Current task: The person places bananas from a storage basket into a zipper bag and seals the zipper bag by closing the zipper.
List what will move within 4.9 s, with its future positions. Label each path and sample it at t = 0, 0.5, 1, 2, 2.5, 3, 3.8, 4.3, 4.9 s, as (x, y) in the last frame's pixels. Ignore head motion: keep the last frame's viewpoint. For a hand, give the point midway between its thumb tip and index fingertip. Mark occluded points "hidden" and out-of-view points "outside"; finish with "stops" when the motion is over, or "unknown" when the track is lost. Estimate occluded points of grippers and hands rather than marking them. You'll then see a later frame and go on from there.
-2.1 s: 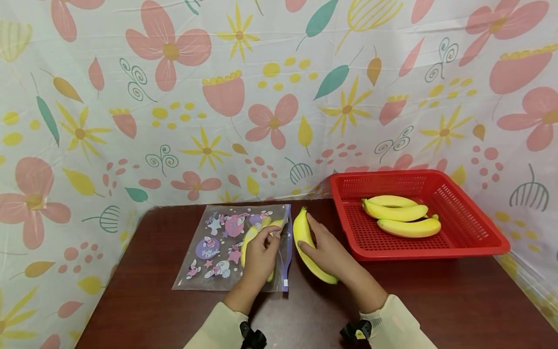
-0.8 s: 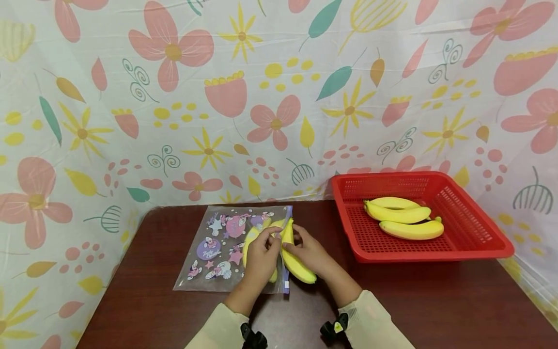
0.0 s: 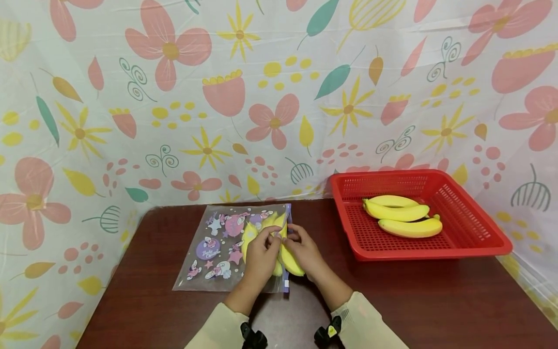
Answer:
yellow banana: (284, 252) (280, 251) (274, 250) (262, 248) hidden hidden hidden hidden hidden
right hand: (294, 231) (290, 236) (288, 241) (286, 245) (290, 240) (294, 236) (312, 231) (324, 227) (342, 220)

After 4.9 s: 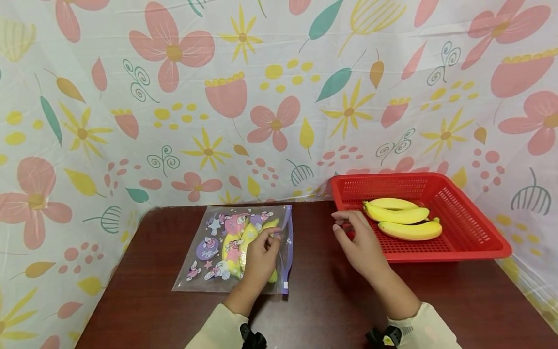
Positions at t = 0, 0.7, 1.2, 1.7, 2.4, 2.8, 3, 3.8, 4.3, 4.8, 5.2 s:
right hand: (342, 221) (360, 219) (371, 217) (378, 219) (390, 225) (394, 225) (394, 227) (393, 235) (394, 236) (393, 233) (393, 230)

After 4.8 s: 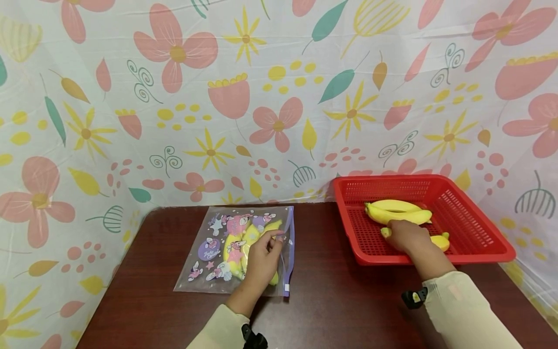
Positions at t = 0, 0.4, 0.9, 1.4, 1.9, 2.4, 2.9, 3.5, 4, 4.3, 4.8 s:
yellow banana: (418, 241) (416, 242) (412, 242) (397, 230) (391, 224) (387, 221) (387, 217) (388, 213) (388, 214) (389, 216) (384, 210)
right hand: (396, 235) (396, 232) (395, 228) (394, 220) (393, 213) (388, 217) (390, 216) (391, 214) (387, 212) (391, 212) (395, 199)

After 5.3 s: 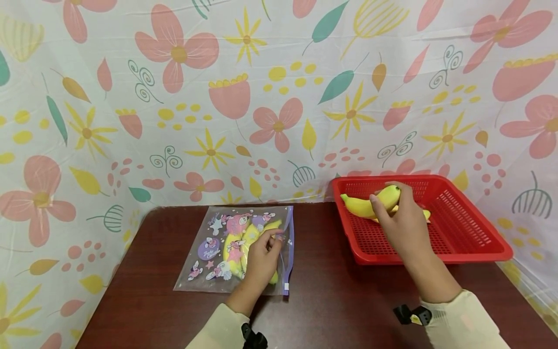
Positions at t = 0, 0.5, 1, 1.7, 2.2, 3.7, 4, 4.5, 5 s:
yellow banana: (371, 207) (355, 214) (342, 221) (324, 233) (313, 237) (301, 244) (300, 242) (293, 242) (288, 244)
right hand: (390, 193) (372, 201) (360, 207) (339, 218) (328, 221) (323, 229) (321, 230) (313, 235) (305, 244)

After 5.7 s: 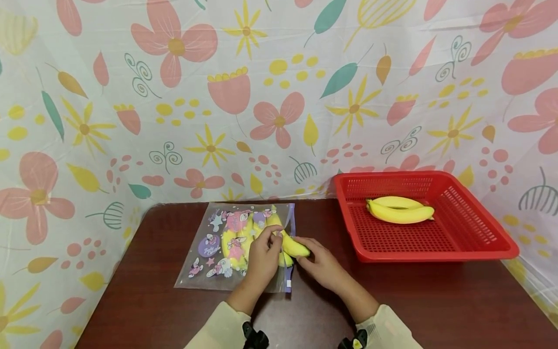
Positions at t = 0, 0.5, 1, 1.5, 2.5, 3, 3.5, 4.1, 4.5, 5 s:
yellow banana: (285, 242) (281, 245) (274, 244) (263, 239) (262, 239) (262, 239) hidden hidden hidden hidden
right hand: (303, 248) (298, 253) (297, 260) (297, 264) (296, 265) (297, 263) (303, 264) (314, 261) (324, 252) (341, 240)

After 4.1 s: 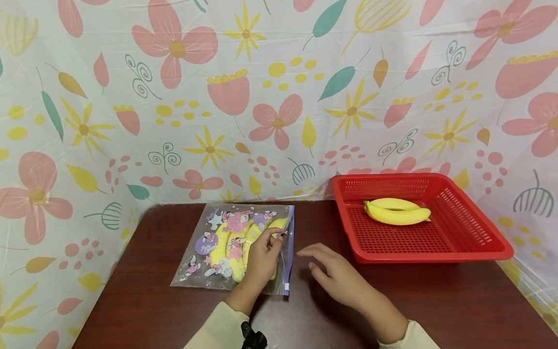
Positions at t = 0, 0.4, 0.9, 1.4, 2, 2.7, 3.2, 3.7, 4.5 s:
right hand: (312, 261) (321, 253) (339, 241) (353, 231) (373, 219) (378, 215) (382, 214) (382, 216) (384, 222)

